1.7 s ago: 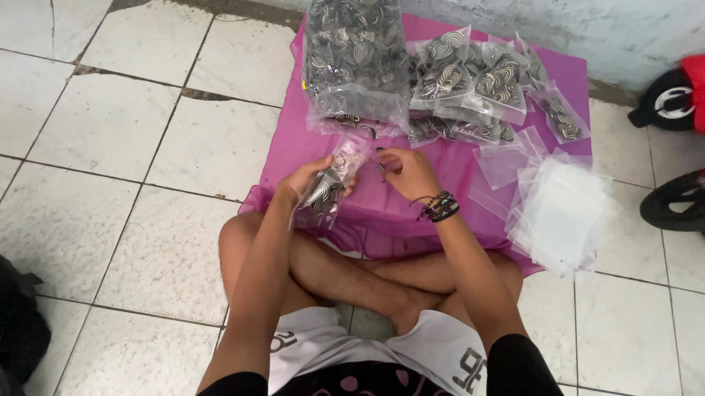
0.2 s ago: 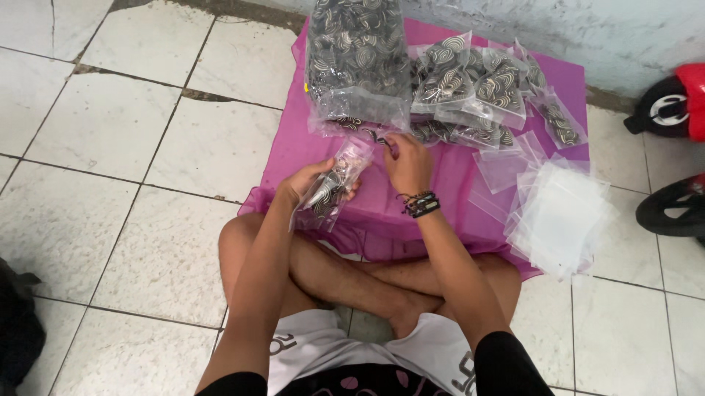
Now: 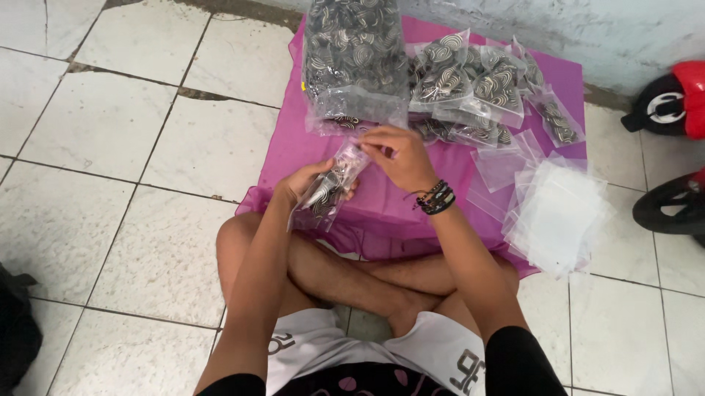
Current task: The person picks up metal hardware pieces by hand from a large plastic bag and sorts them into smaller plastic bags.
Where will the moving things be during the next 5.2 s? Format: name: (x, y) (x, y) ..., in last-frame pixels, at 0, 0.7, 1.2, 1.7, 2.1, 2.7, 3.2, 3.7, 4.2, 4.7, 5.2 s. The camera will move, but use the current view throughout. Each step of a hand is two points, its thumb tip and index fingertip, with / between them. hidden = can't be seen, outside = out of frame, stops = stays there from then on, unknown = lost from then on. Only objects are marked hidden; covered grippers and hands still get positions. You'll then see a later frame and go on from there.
dark striped piece: hidden (370, 137) (353, 125) (367, 131) (358, 150) hidden hidden hidden hidden hidden hidden
bunch of dark striped pieces: hidden hidden hidden hidden hidden hidden hidden hidden hidden (358, 126) (391, 143)
right hand: (367, 141)/(363, 134) (363, 134)/(365, 131) (346, 128)/(352, 124) (363, 142)/(369, 134) (365, 148)/(355, 144) (356, 126)/(360, 115) (352, 119)/(354, 100) (354, 108)/(357, 99) (357, 109)/(363, 110) (360, 128)/(364, 119) (384, 145)/(390, 136)

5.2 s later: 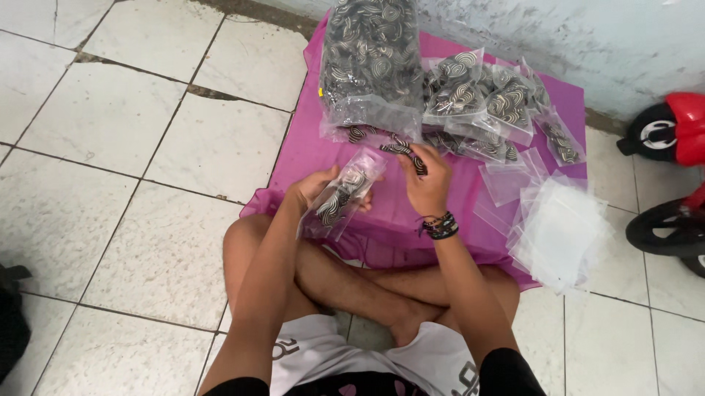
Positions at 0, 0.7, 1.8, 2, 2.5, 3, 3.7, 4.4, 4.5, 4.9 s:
small clear zip bag: (344, 195) (344, 196) (364, 157) (365, 154) (368, 167) (349, 170) (348, 188) (387, 181) (391, 189) (356, 177)
left hand: (346, 161)/(371, 182) (355, 169)/(372, 186) (375, 188)/(377, 129) (385, 180)/(375, 129) (365, 172)/(382, 133) (316, 164)/(367, 116) (335, 213)/(374, 137) (429, 233)/(399, 127) (430, 215)/(399, 134) (381, 197)/(351, 141)
right hand: (399, 155)/(405, 148) (381, 161)/(378, 157) (440, 165)/(433, 156) (435, 173)/(431, 166) (352, 225)/(377, 163) (384, 202)/(387, 195) (385, 206)/(383, 199) (405, 199)/(399, 198) (403, 206)/(400, 211) (403, 187)/(400, 182)

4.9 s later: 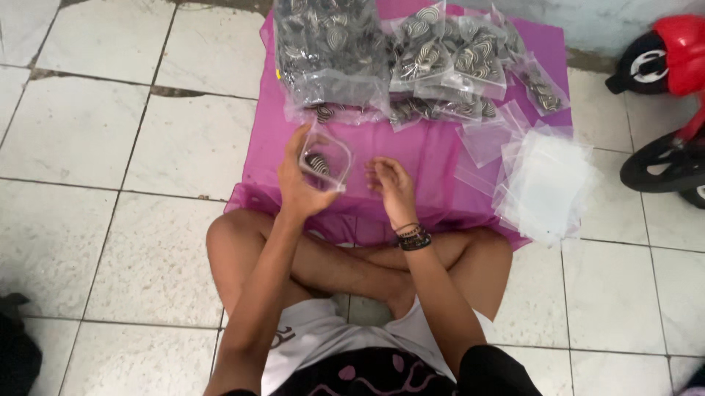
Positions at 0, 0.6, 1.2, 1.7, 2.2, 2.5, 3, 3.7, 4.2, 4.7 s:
small clear zip bag: (322, 162) (301, 150) (310, 146) (313, 148) stops
bunch of dark striped pieces: (325, 112) (325, 112) (331, 111) (345, 103) (289, 118) hidden hidden hidden hidden hidden
bunch of dark striped pieces: hidden hidden hidden hidden hidden hidden hidden (343, 111) (356, 124) (353, 119)
left hand: (351, 178)/(309, 125) (335, 168)/(277, 129) (346, 177)/(286, 125) (346, 174)/(290, 128) (347, 175)/(293, 127) (346, 176)/(289, 128) (345, 172)/(291, 129) (344, 171)/(291, 130) (346, 168)/(293, 130) (351, 177)/(294, 125)
right hand: (377, 165)/(374, 159) (336, 130)/(338, 116) (327, 113)/(329, 115) (344, 98)/(354, 79) (287, 121)/(282, 107) (354, 90)/(351, 79) (352, 117)/(351, 110) (336, 115)/(343, 108) (337, 119)/(344, 112) (371, 111)/(367, 109)

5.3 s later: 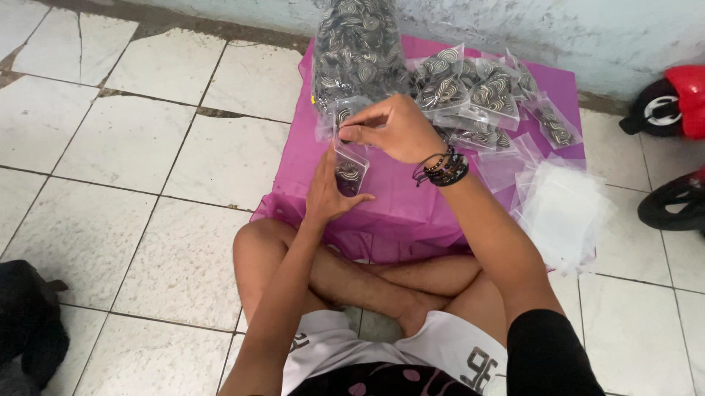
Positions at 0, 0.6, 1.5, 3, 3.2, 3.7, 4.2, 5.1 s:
small clear zip bag: (350, 167) (358, 168) (357, 155) (344, 155) stops
bunch of dark striped pieces: (345, 119) (361, 134) hidden hidden hidden hidden hidden hidden
left hand: (376, 200)/(333, 138) (380, 207)/(335, 137) (379, 184)/(335, 137) (368, 172)/(327, 144) stops
right hand: (340, 137)/(340, 126) (353, 130)/(363, 142) (369, 87)/(374, 101) (360, 136)/(357, 127) (361, 130)/(363, 125) (365, 123)/(364, 122) (363, 119)/(363, 116) (364, 125)/(367, 113)

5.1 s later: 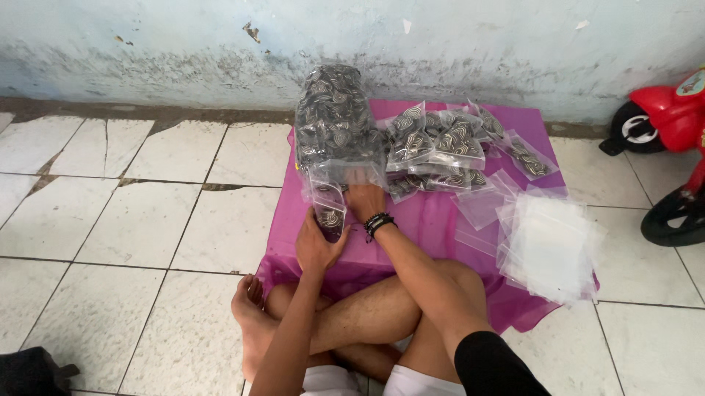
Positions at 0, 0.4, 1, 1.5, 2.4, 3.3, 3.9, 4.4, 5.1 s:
right hand: (346, 185)/(347, 174) (351, 184)/(350, 183) (346, 194)/(340, 189) (350, 196)/(345, 193) (363, 194)/(361, 193) (362, 196)/(357, 187) (359, 188)/(357, 194) (354, 192)/(355, 189) (367, 191)/(365, 192)

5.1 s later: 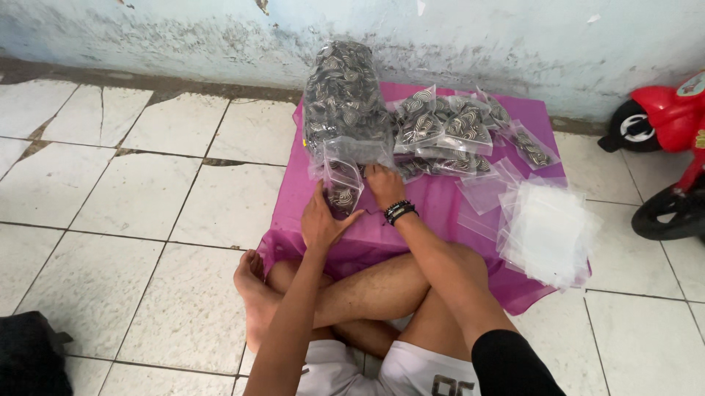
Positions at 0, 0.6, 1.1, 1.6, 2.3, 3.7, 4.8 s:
small clear zip bag: (343, 190) (346, 187) (349, 190) (346, 191) (347, 189) (333, 185) (315, 184)
bunch of dark striped pieces: (365, 171) (371, 166) (387, 159) (354, 165) hidden hidden hidden
left hand: (363, 214)/(321, 179) (364, 215)/(323, 179) (364, 214)/(325, 181) (361, 213)/(322, 181) (361, 213)/(322, 179) (351, 199)/(307, 174) (342, 195)/(298, 180)
right hand: (373, 172)/(371, 173) (374, 174)/(368, 169) (390, 168)/(389, 154) (354, 170)/(356, 161) (354, 144)/(355, 139) (329, 154)/(336, 135) (342, 186)/(339, 185)

